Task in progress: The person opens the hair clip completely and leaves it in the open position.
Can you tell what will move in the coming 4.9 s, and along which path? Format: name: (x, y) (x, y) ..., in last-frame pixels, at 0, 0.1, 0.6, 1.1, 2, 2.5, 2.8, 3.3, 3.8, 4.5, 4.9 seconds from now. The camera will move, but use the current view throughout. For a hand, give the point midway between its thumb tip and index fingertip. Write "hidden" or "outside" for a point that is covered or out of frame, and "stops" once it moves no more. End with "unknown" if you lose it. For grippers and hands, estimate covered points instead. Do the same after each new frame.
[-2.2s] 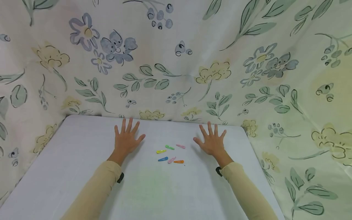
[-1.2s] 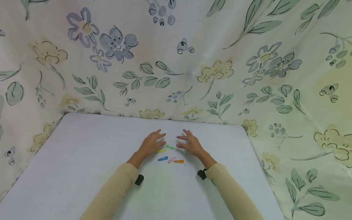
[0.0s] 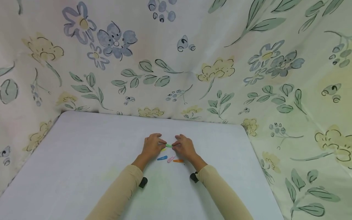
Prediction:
green hair clip: (169, 146) (169, 146) (169, 146) (170, 146) (168, 138) (169, 138) (169, 138) (169, 139) (169, 139) (169, 140) (169, 143)
right hand: (172, 147) (172, 147) (173, 147) (174, 148) (172, 140) (172, 139) (173, 139) (173, 140) (173, 140) (173, 141) (173, 144)

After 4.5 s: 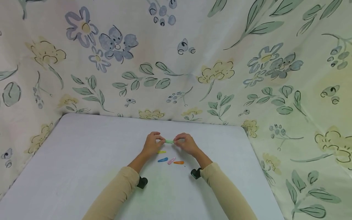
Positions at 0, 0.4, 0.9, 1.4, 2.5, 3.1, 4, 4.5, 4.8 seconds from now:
left hand: (164, 142) (164, 144) (165, 147) (166, 146) (175, 147) (177, 148) (172, 145) stops
right hand: (173, 143) (173, 146) (173, 147) (176, 145) (183, 148) (183, 148) (180, 144) stops

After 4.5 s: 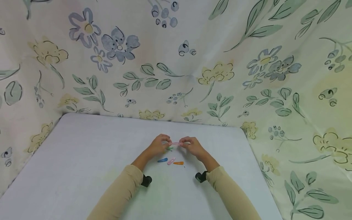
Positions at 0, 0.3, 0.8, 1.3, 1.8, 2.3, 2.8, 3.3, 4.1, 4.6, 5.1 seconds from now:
left hand: (170, 145) (171, 145) (170, 143) (170, 143) (172, 142) (172, 144) (172, 145) (167, 146) (157, 152) stops
right hand: (178, 144) (178, 144) (178, 144) (179, 142) (180, 142) (180, 143) (180, 144) (178, 145) (166, 151) stops

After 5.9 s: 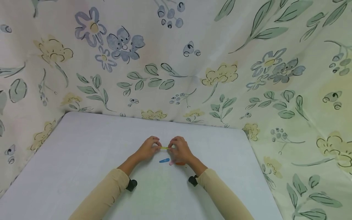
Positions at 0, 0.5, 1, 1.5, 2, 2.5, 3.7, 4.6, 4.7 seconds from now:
yellow hair clip: (164, 148) (166, 144) (167, 143) (168, 142) (168, 141) (168, 143) (166, 153) stops
left hand: (159, 148) (161, 144) (162, 144) (162, 143) (164, 142) (163, 143) (161, 153) (160, 160) (160, 161)
right hand: (168, 150) (170, 146) (170, 144) (171, 144) (172, 143) (172, 144) (169, 153) (169, 159) (168, 160)

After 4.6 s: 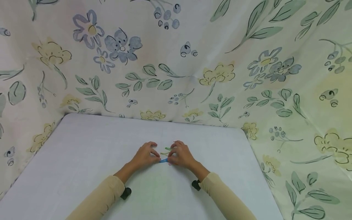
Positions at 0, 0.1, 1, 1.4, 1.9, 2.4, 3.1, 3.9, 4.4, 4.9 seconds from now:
blue hair clip: (164, 161) (164, 161) (164, 160) (165, 157) (167, 149) stops
left hand: (159, 160) (159, 161) (159, 162) (159, 158) (161, 152) stops
right hand: (168, 159) (167, 160) (167, 161) (168, 158) (170, 151) stops

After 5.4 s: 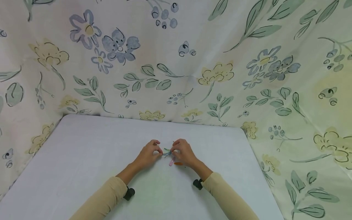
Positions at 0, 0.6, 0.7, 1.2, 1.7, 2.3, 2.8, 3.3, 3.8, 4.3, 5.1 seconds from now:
pink hair clip: (171, 163) (171, 163) (171, 163) (171, 163) (171, 162) (172, 158) (170, 152) stops
left hand: (161, 156) (160, 158) (160, 158) (166, 162) (169, 166) (168, 163) (166, 152) stops

